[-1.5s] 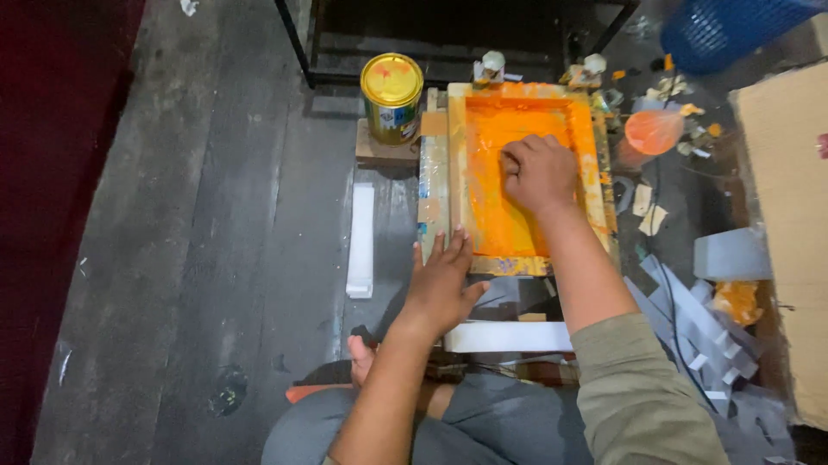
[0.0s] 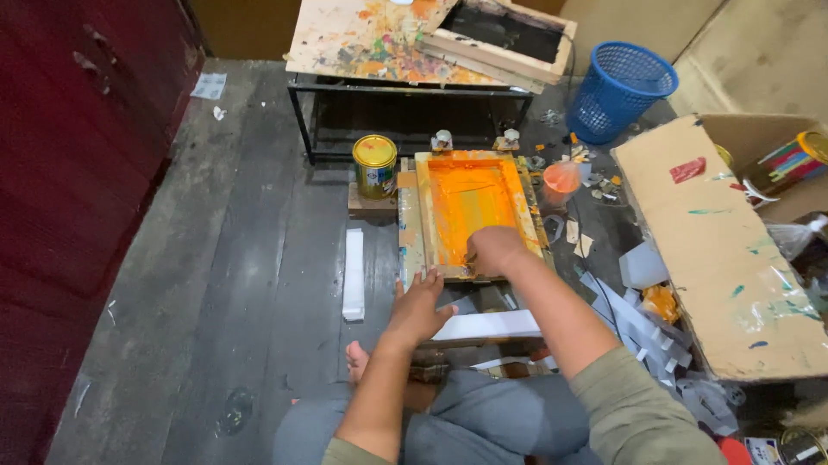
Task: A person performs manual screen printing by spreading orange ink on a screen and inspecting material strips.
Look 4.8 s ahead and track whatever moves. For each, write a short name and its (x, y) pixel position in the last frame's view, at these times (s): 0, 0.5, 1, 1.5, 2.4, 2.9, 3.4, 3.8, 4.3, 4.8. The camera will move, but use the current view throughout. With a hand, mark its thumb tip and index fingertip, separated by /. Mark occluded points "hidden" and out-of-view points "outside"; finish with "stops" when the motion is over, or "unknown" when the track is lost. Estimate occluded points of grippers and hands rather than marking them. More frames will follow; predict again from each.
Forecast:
small wooden squeegee: (480, 257) (470, 217) (471, 234) (482, 257) (467, 206) (470, 218) (478, 255) (481, 221) (464, 209) (469, 220)
left hand: (452, 307)/(441, 277) (454, 288)/(440, 258) (455, 295)/(441, 264) (452, 311)/(444, 278) (456, 282)/(443, 257) (452, 289)/(441, 255) (452, 304)/(443, 271) (454, 298)/(444, 268) (454, 285)/(446, 260) (453, 291)/(446, 261)
right hand: (480, 263)/(474, 258) (462, 216)/(466, 213) (472, 245)/(468, 227) (478, 261)/(474, 256) (460, 205)/(460, 200) (473, 225)/(461, 216) (480, 264)/(466, 254) (477, 225)/(474, 224) (460, 207)/(459, 204) (470, 226)/(461, 222)

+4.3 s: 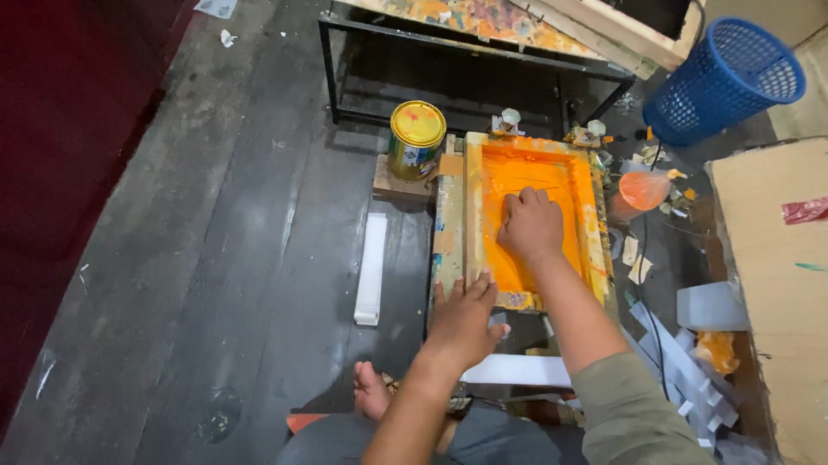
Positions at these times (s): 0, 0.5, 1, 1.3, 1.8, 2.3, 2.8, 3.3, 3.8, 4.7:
small wooden squeegee: (516, 217) (522, 232) (534, 295) (531, 283) (522, 210) (518, 226) (535, 283) (540, 239) (522, 204) (532, 283)
left hand: (502, 327)/(493, 287) (498, 330)/(490, 286) (496, 348)/(489, 300) (496, 341)/(488, 295) (500, 325)/(486, 279) (497, 326)/(487, 278) (489, 343)/(482, 296) (494, 334)/(484, 287) (496, 325)/(482, 277) (490, 343)/(479, 293)
right hand: (513, 214)/(511, 208) (523, 242)/(510, 232) (532, 303)/(516, 291) (533, 288)/(513, 278) (516, 208)/(510, 202) (513, 236)/(507, 216) (542, 293)/(522, 284) (538, 248)/(525, 233) (514, 202)/(514, 200) (539, 290)/(520, 273)

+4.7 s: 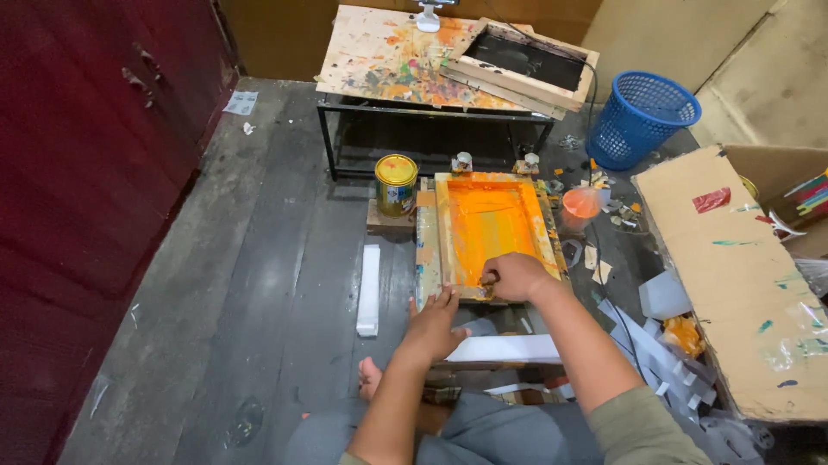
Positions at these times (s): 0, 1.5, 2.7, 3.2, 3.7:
small wooden squeegee: (497, 282) (500, 277) (490, 233) (492, 267) (504, 288)
left hand: (466, 331)/(454, 294) (468, 326)/(457, 291) (473, 314)/(458, 282) (470, 315)/(456, 286) (470, 327)/(458, 296)
right hand: (502, 285)/(488, 277) (501, 291)/(488, 285) (485, 237)/(480, 224) (491, 273)/(477, 261) (503, 294)/(489, 283)

